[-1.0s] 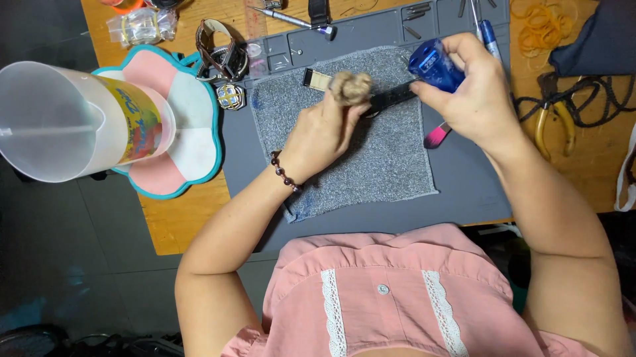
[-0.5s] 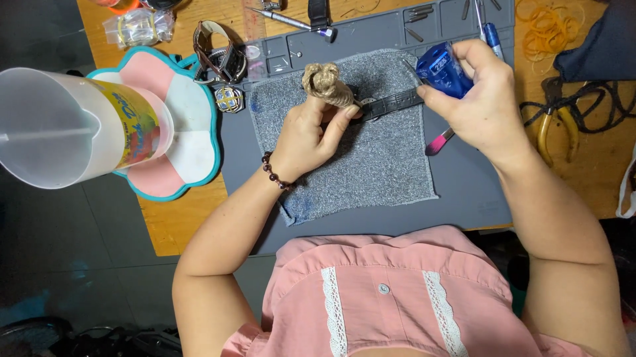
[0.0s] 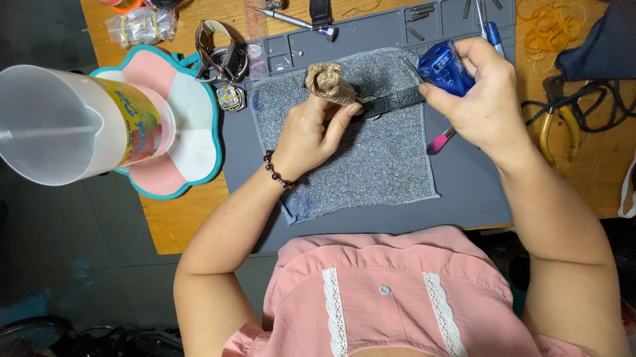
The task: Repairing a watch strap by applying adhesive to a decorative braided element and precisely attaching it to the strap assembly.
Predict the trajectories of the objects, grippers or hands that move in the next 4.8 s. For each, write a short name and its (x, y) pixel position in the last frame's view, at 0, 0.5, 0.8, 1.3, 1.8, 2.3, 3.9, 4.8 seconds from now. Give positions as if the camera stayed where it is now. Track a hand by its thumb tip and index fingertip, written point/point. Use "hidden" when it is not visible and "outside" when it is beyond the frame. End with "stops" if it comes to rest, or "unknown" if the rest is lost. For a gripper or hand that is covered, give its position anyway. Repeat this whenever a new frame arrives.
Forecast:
blue plastic block tool: (445, 68) (445, 69) (445, 69) (445, 69) (445, 68) (445, 69) (389, 77) (373, 82)
left hand: (353, 111)/(349, 102) (356, 114)/(349, 102) (355, 114)/(348, 101) (355, 114)/(348, 101) (354, 112)/(346, 103) (353, 112)/(344, 102) (371, 110)/(364, 88) (363, 116)/(351, 118)
right hand: (422, 87)/(440, 61) (422, 87)/(440, 61) (422, 87)/(441, 61) (422, 88)/(441, 62) (421, 88)/(440, 63) (421, 88)/(440, 63) (381, 108)/(386, 41) (360, 107)/(364, 39)

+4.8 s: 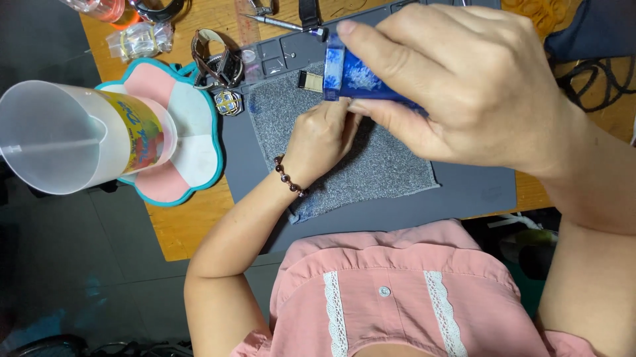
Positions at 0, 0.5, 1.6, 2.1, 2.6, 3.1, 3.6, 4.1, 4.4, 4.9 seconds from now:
blue plastic block tool: (358, 74) (354, 85) (442, 61) (444, 60) (443, 59) (444, 60) (443, 60) (377, 83) (377, 78) (372, 87)
tool wrapped in braided twine: hidden hidden (315, 86) (320, 81) (320, 81) (320, 80) (329, 87) hidden hidden hidden
left hand: (357, 113)/(346, 116) (357, 115)/(346, 108) (344, 104)/(343, 94) (347, 104)/(339, 93) (347, 104)/(341, 94) (347, 104)/(341, 95) (351, 108)/(343, 94) (364, 106)/(355, 94) stops
right hand: (348, 99)/(346, 34) (352, 111)/(347, 53) (419, 82)/(435, 59) (420, 83)/(436, 60) (420, 81)/(435, 59) (421, 81)/(437, 60) (422, 82)/(439, 60) (366, 114)/(364, 32) (366, 108)/(370, 30) (363, 108)/(365, 37)

